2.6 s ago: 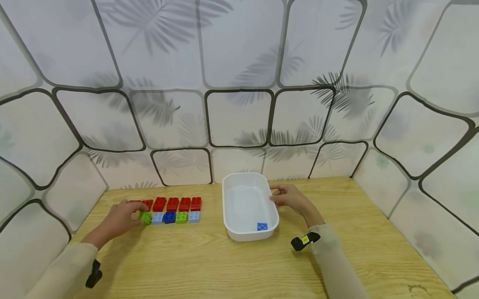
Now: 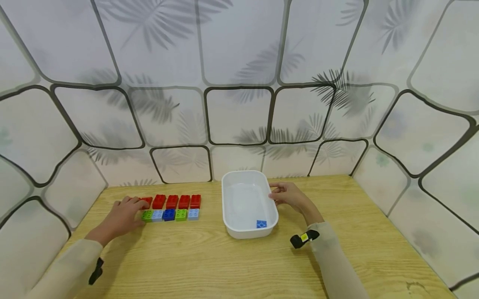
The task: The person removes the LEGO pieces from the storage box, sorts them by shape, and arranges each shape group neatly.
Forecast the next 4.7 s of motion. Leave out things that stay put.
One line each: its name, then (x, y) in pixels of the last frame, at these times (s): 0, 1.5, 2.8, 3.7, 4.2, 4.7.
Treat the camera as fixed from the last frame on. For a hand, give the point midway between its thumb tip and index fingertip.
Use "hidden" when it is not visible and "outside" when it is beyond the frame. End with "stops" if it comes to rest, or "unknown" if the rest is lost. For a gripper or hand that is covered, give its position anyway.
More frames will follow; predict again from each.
light blue square LEGO brick: (261, 223) (261, 223) (263, 223) (263, 217) (259, 215) (247, 203)
left hand: (148, 217) (254, 211) (266, 223) (266, 220) (259, 217) (245, 205)

